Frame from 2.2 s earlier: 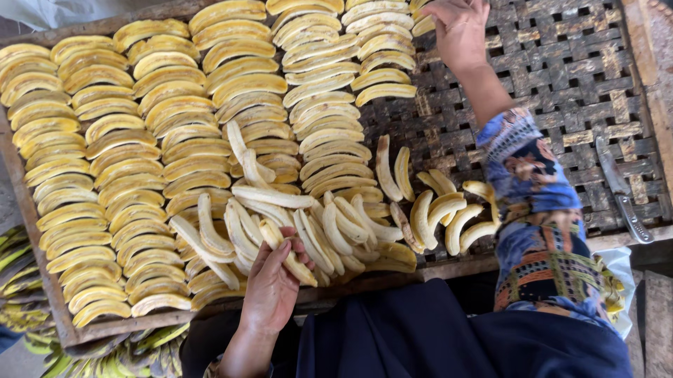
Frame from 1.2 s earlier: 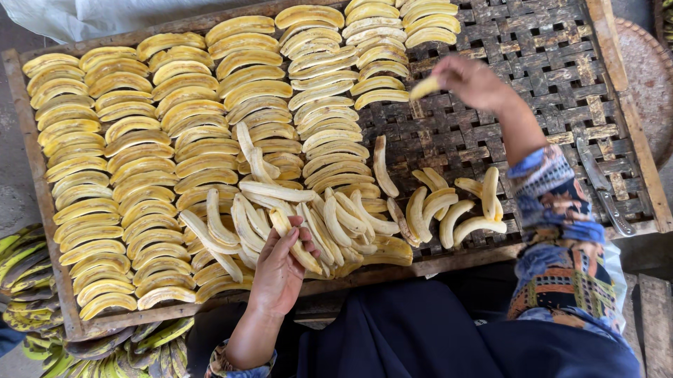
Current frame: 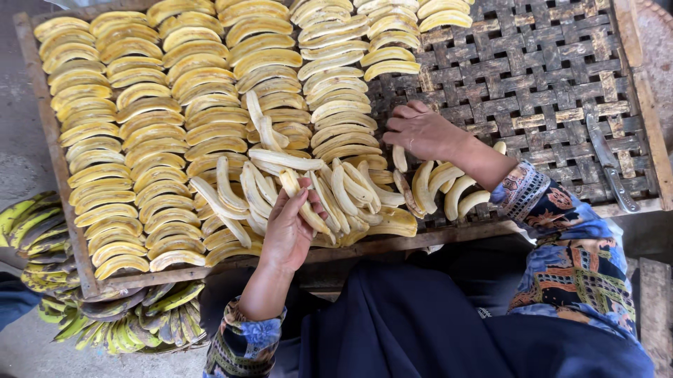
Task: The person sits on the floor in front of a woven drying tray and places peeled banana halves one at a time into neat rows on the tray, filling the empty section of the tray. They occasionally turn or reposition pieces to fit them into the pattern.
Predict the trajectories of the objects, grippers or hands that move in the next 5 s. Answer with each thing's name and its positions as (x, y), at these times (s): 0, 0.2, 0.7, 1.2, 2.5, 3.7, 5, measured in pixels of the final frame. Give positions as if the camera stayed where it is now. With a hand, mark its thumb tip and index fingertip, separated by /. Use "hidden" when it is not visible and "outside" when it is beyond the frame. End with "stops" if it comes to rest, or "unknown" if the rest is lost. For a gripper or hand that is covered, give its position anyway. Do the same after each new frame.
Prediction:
long pale peeled banana: (400, 155) (400, 117) (385, 82) (377, 76) (398, 76) stops
curved peeled banana: (443, 176) (443, 176) (443, 176) (443, 176) (443, 176) (450, 25) (444, 26)
right hand: (405, 143)/(390, 141) (412, 118)/(406, 112) (398, 85)/(388, 65) (389, 65)/(376, 56) (413, 123)/(412, 115) (455, 14)/(459, 4) (454, 9)/outside

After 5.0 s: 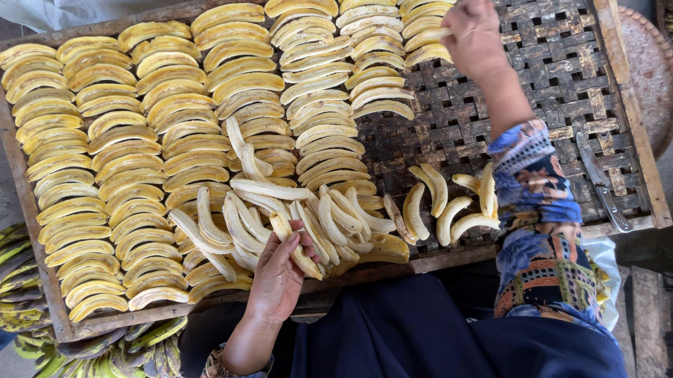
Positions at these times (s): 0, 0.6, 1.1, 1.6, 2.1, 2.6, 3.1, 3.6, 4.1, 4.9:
peeled banana with a yellow tip: (296, 248) (297, 247) (298, 246) (299, 246) (307, 241) (308, 239) (303, 239) (304, 244) (306, 245) (309, 243)
split yellow peeled banana: (432, 187) (432, 187) (432, 187) (432, 187) (426, 174) (432, 151) (422, 80) (430, 79) (420, 67) (433, 84)
left hand: (292, 236)/(299, 223) (294, 235)/(301, 223) (296, 235)/(303, 224) (298, 236)/(304, 224) (306, 231)/(311, 217) (307, 228)/(314, 215) (303, 229)/(309, 218) (303, 233)/(309, 222) (305, 233)/(313, 223) (309, 232)/(315, 221)
right hand: (440, 35)/(446, 25) (432, 60)/(440, 52) (428, 65)/(427, 61) (422, 82)/(424, 85) (428, 192)/(439, 162) (431, 155)/(441, 144) (427, 80)/(413, 63) (433, 84)/(427, 63) (422, 72)/(420, 53) (443, 85)/(455, 77)

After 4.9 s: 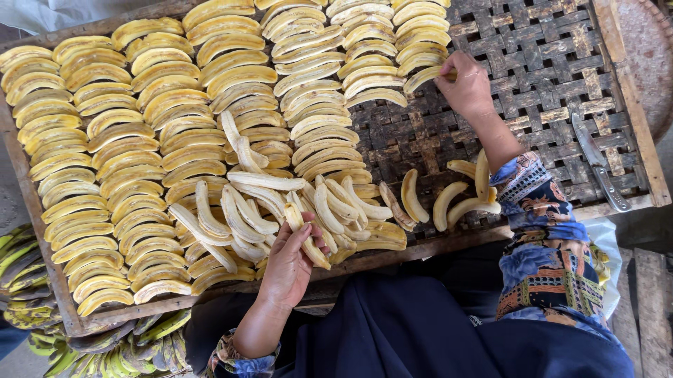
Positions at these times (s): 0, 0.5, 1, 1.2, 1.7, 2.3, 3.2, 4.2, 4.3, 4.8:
thick peeled banana: (410, 195) (410, 195) (410, 195) (410, 195) (410, 195) (418, 206) (428, 75) (428, 96) (426, 96) (434, 98)
right hand: (435, 77)/(446, 68) (437, 77)/(442, 63) (442, 74)/(444, 43) (445, 60)/(451, 30) (458, 72)/(466, 54) (423, 199)/(413, 193) (430, 83)/(433, 66) (446, 105)/(445, 96) (444, 103)/(442, 97) (397, 199)/(382, 176)

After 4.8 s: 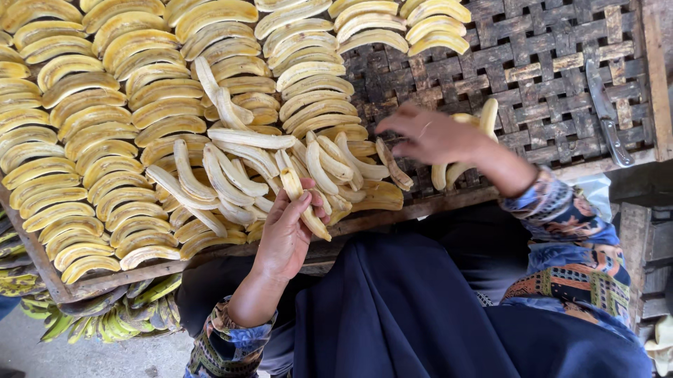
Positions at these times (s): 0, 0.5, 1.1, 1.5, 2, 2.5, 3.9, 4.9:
peeled banana with a yellow tip: (303, 206) (305, 205) (304, 206) (304, 206) (304, 203) (307, 196) (311, 192) (314, 191)
browned peeled banana: (391, 165) (400, 172) (425, 89) (415, 100) (424, 135) (411, 200) (430, 198) (430, 198)
smooth curved peeled banana: (439, 175) (439, 175) (439, 175) (439, 175) (439, 175) (439, 175) (439, 175) (445, 161)
left hand: (305, 195)/(310, 183) (306, 194)/(311, 182) (304, 195)/(310, 183) (305, 195)/(311, 183) (305, 194)/(310, 182) (308, 186)/(313, 174) (314, 183)/(318, 172) (318, 182)/(321, 171)
right hand: (392, 157)/(377, 133) (397, 173)/(387, 157) (444, 74)/(449, 69) (426, 107)/(413, 91) (440, 144)/(429, 132) (419, 197)/(412, 188) (471, 149)/(448, 144) (456, 141)/(440, 140)

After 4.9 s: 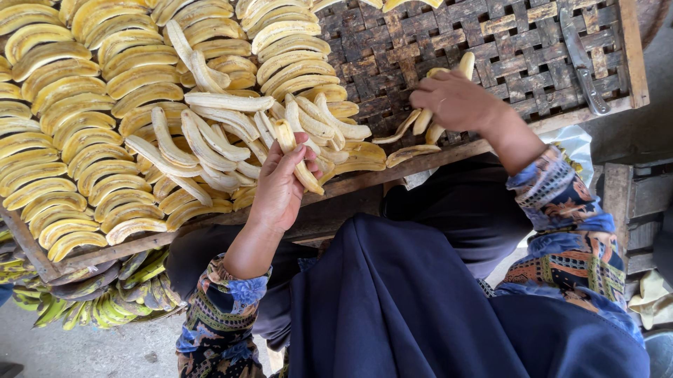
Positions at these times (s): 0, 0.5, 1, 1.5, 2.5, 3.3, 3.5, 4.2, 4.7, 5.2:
smooth curved peeled banana: (424, 119) (390, 141) (381, 130) (390, 111) (385, 109) stops
plump yellow peeled banana: (466, 66) (466, 66) (466, 66) (466, 66) (464, 64) (377, 96) (371, 103) (370, 85) (382, 84) (382, 84)
right hand: (437, 106)/(422, 106) (399, 142)/(388, 135) (388, 132)/(376, 121) (397, 116)/(395, 103) (422, 84)/(400, 74) (386, 103)/(379, 90) (382, 110)/(372, 97) (381, 88)/(380, 76) (406, 108)/(405, 98) (391, 142)/(381, 135)

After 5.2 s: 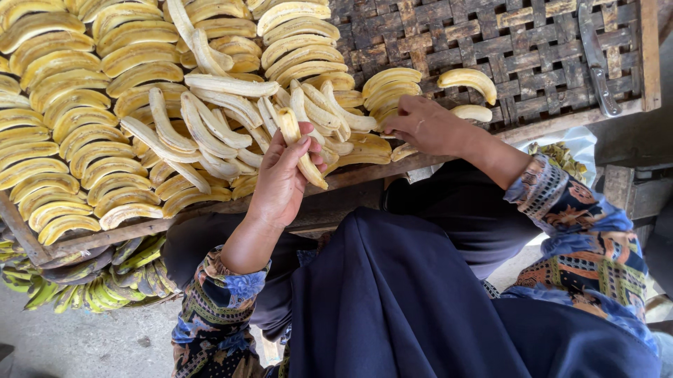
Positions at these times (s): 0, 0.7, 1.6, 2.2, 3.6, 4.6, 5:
browned peeled banana: (405, 151) (402, 153) (418, 146) stops
smooth curved peeled banana: (388, 108) (388, 108) (388, 108) (388, 108) (388, 108) (381, 97) (382, 101)
plump yellow peeled banana: (391, 78) (391, 78) (391, 78) (391, 78) (391, 78) (391, 78) (376, 89)
pale arched peeled banana: (471, 112) (471, 112) (447, 119) (450, 123) (412, 118) (399, 123) (399, 123)
left hand: (304, 140)/(308, 129) (309, 141)/(313, 130) (310, 140)/(314, 130) (313, 142)/(317, 132) stops
right hand: (395, 138)/(385, 130) (402, 142)/(395, 137) (431, 136)/(439, 120) (461, 134)/(449, 114) (431, 107)/(433, 93) (396, 100)/(389, 89) (389, 85)/(378, 81)

